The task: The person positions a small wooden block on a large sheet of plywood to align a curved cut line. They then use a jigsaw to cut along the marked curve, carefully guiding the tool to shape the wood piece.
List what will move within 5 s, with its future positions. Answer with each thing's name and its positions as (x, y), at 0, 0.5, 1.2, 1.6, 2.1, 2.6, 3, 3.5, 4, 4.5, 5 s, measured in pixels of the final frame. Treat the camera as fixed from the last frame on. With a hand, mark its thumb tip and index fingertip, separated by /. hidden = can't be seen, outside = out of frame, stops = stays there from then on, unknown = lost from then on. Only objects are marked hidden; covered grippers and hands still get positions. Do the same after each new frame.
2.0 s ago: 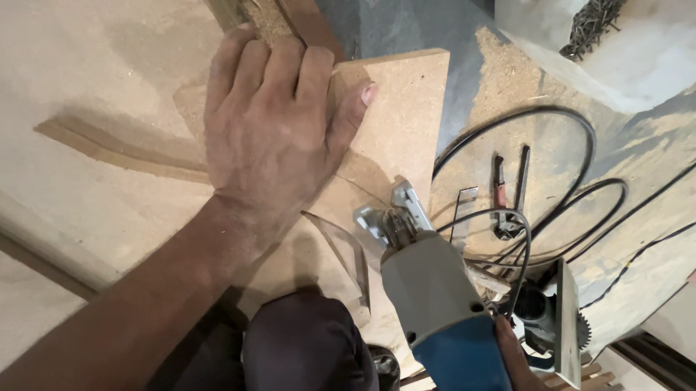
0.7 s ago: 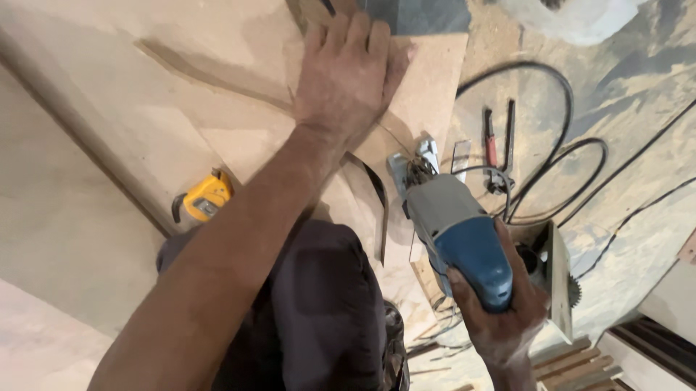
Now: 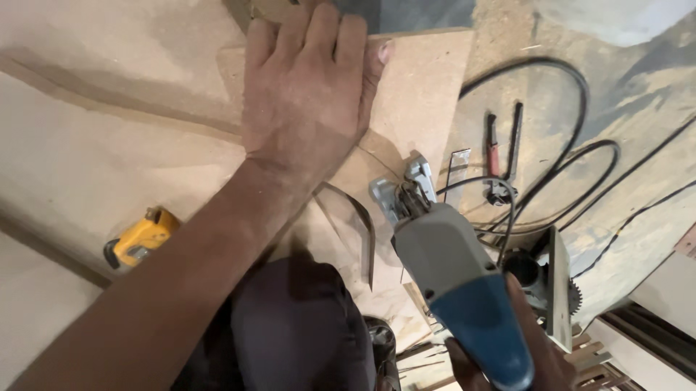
blue and grey jigsaw: (454, 274) (471, 279) (465, 265) (462, 263) (458, 233) (470, 252) (468, 231) (457, 188) (467, 195) (480, 215) (484, 209)
small wooden board with curved pencil line: (362, 136) (362, 130) (361, 121) (359, 121) (353, 140) (346, 165) (356, 158) (354, 68) (356, 50) (355, 43) (351, 35)
right hand: (467, 326)/(500, 270) (495, 336)/(507, 281) (472, 308)/(517, 246) (474, 304)/(512, 248) (474, 285)/(516, 226) (483, 291)/(523, 226) (480, 271)/(518, 209) (471, 246)/(522, 183) (484, 248)/(527, 185) (540, 209)/(503, 217) (549, 189)/(502, 209)

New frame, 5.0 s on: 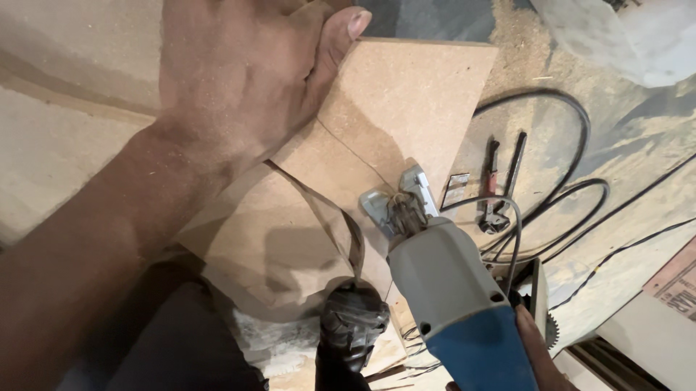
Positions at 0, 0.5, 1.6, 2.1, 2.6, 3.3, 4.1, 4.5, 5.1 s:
blue and grey jigsaw: (450, 299) (449, 306) (461, 296) (460, 296) (437, 279) (433, 279) (436, 273) stops
small wooden board with curved pencil line: (356, 137) (353, 140) (340, 138) (339, 147) (331, 146) (328, 147) (320, 136) stops
left hand: (347, 29)/(325, 15) (355, 29)/(312, 45) (347, 23)/(304, 42) (346, 33)/(295, 63) (331, 17)/(285, 66) (333, 19)/(284, 62) (326, 9)/(282, 59) (328, 9)/(284, 62) (330, 11)/(286, 64)
right hand: (519, 301)/(468, 303) (513, 316)/(490, 316) (538, 297)/(488, 298) (499, 337)/(488, 298) (446, 369)/(510, 293) (438, 367)/(507, 287) (446, 364)/(513, 287) (444, 364)/(512, 285) (444, 358)/(513, 280)

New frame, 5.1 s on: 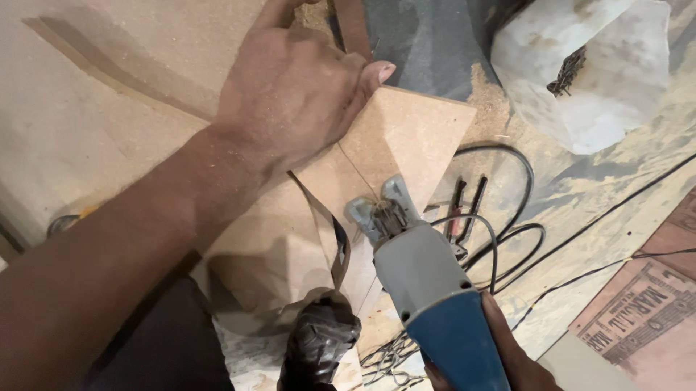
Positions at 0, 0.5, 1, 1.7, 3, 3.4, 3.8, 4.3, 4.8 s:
right hand: (439, 367)/(494, 294) (438, 366)/(488, 290) (438, 365)/(481, 289) (444, 360)/(480, 289) (443, 355)/(462, 290) (439, 353)/(455, 287) (441, 350)/(458, 288) stops

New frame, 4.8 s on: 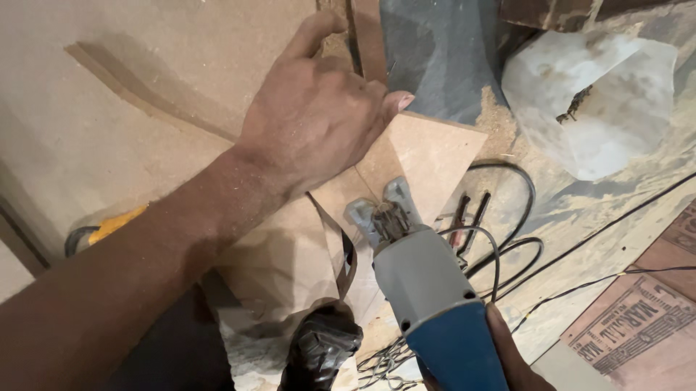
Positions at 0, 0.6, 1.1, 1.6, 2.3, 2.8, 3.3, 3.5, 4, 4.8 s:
blue and grey jigsaw: (430, 295) (437, 291) (430, 276) (453, 283) (458, 283) (461, 280) (458, 278) (459, 278) (461, 282) (460, 276)
small wooden board with curved pencil line: (374, 187) (375, 186) (357, 187) (367, 174) (374, 169) stops
left hand: (407, 105)/(344, 125) (409, 104)/(350, 119) (321, 183)/(279, 105) (331, 200)/(300, 95) (334, 200)/(309, 99) (336, 198)/(310, 98) (333, 198)/(306, 97) (336, 196)/(306, 96) (338, 196)/(310, 98) (340, 196)/(310, 101)
right hand: (439, 367)/(451, 305) (452, 364)/(474, 302) (438, 349)/(493, 287) (485, 345)/(495, 296) (486, 350)/(512, 296) (495, 340)/(513, 287) (471, 346)/(496, 281) (474, 350)/(514, 284) (520, 291)/(472, 303) (522, 277)/(458, 298)

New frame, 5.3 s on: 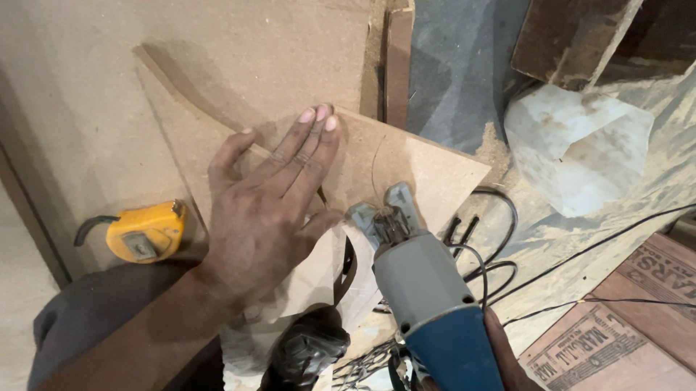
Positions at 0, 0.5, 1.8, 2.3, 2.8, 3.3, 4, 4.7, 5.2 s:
small wooden board with curved pencil line: (382, 200) (380, 198) (380, 198) (377, 192) stops
right hand: (489, 308)/(445, 315) (488, 305)/(434, 320) (489, 315)/(440, 316) (484, 309)/(434, 312) (481, 305)/(435, 304) (480, 307)/(454, 306) (482, 307)/(450, 306) (491, 304)/(446, 302) (479, 298)/(430, 306)

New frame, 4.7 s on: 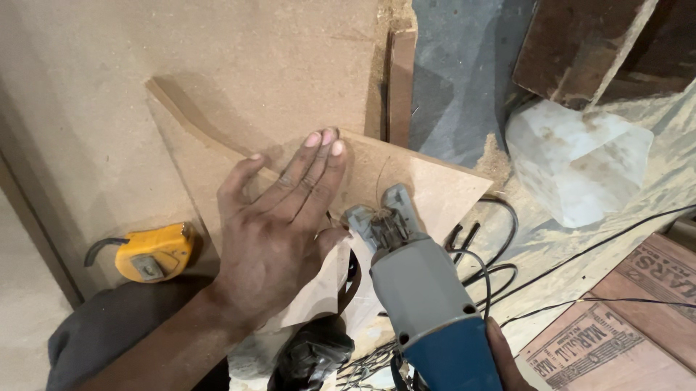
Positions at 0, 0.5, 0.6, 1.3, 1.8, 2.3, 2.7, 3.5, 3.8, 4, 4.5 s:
blue and grey jigsaw: (430, 308) (424, 301) (422, 296) (415, 299) (417, 299) (417, 300) (411, 309) (410, 295) (408, 307) (409, 313) (385, 320)
small wooden board with curved pencil line: (385, 215) (385, 213) (383, 211) (383, 215) (383, 211) (384, 207) (385, 207) (386, 219) (383, 236) (386, 247) (392, 219)
left hand: (344, 234)/(340, 151) (344, 232)/(338, 147) (347, 236)/(337, 149) (347, 231)/(336, 156) (349, 228)/(341, 153) (350, 223)/(340, 151) (349, 219)/(341, 150) (347, 226)/(342, 153) (344, 236)/(333, 171) (342, 240)/(328, 176) (354, 225)/(337, 161)
right hand: (495, 315)/(450, 312) (484, 309)/(434, 316) (480, 307)/(424, 320) (471, 310)/(428, 314) (476, 309)/(424, 312) (473, 312)/(428, 315) (473, 319)/(439, 316) (435, 353)/(451, 309) (397, 383)/(464, 324) (395, 385)/(463, 324) outside/(442, 333)

